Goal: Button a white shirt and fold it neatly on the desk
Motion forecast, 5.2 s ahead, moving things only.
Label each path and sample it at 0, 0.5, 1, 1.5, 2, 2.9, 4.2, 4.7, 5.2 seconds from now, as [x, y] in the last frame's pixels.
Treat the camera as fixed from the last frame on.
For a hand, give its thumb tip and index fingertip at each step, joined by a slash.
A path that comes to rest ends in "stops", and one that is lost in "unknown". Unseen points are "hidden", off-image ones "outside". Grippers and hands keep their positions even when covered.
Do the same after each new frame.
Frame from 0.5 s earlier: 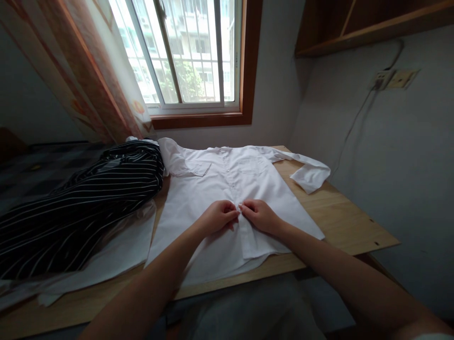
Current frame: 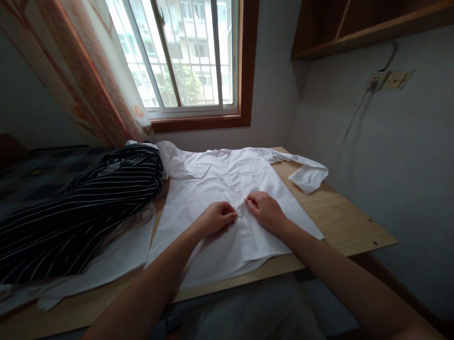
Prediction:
white button-up shirt: [233, 193] [234, 192] [236, 195] [239, 202] [241, 212] stops
left hand: [238, 213]/[233, 217] [237, 212]/[242, 204] [241, 226]/[249, 214] [252, 268]/[266, 247] [265, 299]/[270, 252] [241, 196]/[235, 184] [230, 192]/[225, 184] unknown
right hand: [247, 200]/[248, 204] [247, 208]/[249, 195] [268, 208]/[270, 195] [284, 216]/[284, 206] [243, 194]/[243, 185] unknown

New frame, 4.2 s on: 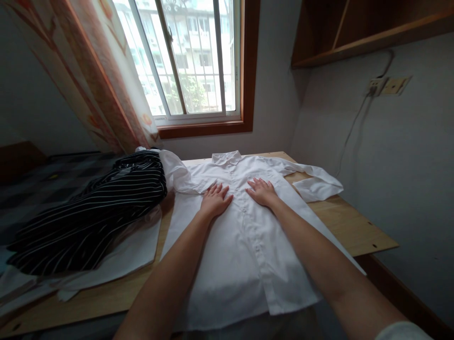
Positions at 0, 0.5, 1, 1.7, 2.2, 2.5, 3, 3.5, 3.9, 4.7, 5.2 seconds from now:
white button-up shirt: [245, 215] [245, 215] [245, 215] [245, 215] [245, 215] [246, 216] [247, 225] [251, 266] [252, 267] [249, 255] [250, 253]

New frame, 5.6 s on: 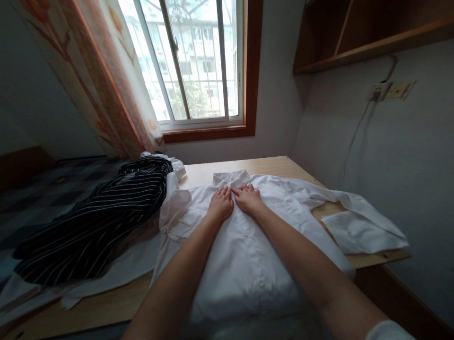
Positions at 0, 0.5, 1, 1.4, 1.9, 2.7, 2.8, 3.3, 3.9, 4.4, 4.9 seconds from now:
left hand: [231, 198]/[231, 187] [233, 194]/[231, 185] [233, 192]/[233, 186] [230, 192]/[230, 184] [221, 181]/[221, 184] [228, 186]/[219, 180] [227, 185]/[219, 180] [227, 184]/[219, 179] [227, 184]/[215, 178] [229, 180]/[224, 171] [240, 188]/[235, 181]
right hand: [235, 194]/[233, 189] [235, 194]/[233, 188] [242, 191]/[243, 184] [239, 190]/[238, 186] [235, 186]/[236, 186] [238, 184]/[238, 182] [238, 184]/[239, 179] [238, 181]/[242, 175] [240, 179]/[246, 172] [241, 178]/[245, 173] [250, 178]/[252, 178]

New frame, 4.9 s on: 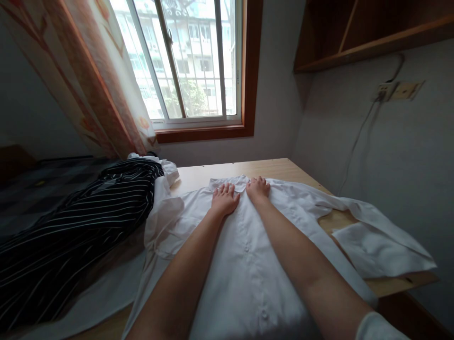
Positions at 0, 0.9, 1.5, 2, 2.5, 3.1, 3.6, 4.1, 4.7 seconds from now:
left hand: [239, 194]/[233, 186] [240, 194]/[233, 186] [239, 194]/[234, 186] [244, 200]/[244, 192] [246, 201]/[245, 192] [245, 201]/[240, 189] [245, 201]/[239, 188] [238, 210]/[235, 198] [235, 230]/[231, 213]
right hand: [249, 183]/[251, 182] [261, 184]/[264, 178] [265, 183]/[267, 177] unknown

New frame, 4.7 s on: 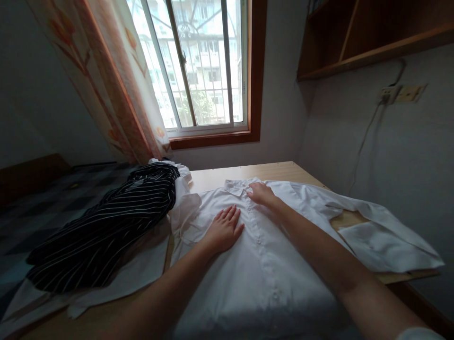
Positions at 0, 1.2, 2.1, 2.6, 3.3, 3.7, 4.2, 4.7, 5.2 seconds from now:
white button-up shirt: [267, 267] [264, 249] [266, 250] stops
left hand: [243, 225]/[240, 211] [224, 219]/[213, 207] [219, 202]/[219, 206] [251, 219]/[255, 220] [197, 218]/[199, 208] [190, 222]/[196, 222] [187, 222]/[194, 222] [189, 224]/[194, 227] [213, 211]/[208, 207]
right hand: [248, 193]/[249, 188] [244, 196]/[246, 189] [248, 194]/[248, 193] [253, 193]/[247, 200] [317, 201]/[311, 199] [337, 214]/[345, 222] [340, 219]/[355, 231] [343, 237]/[354, 250] [337, 243]/[342, 244]

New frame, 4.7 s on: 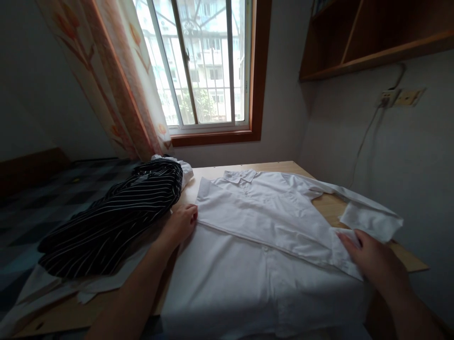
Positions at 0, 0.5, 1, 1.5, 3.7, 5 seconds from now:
left hand: [191, 219]/[197, 221] [215, 207]/[210, 203] [214, 191]/[205, 187] [208, 186]/[202, 182] [176, 180]/[174, 167] [229, 219]/[229, 207]
right hand: [339, 234]/[350, 246] [333, 239]/[338, 241] [334, 239]/[339, 243] [335, 240]/[340, 244] [267, 199]/[263, 203] [308, 212]/[307, 213]

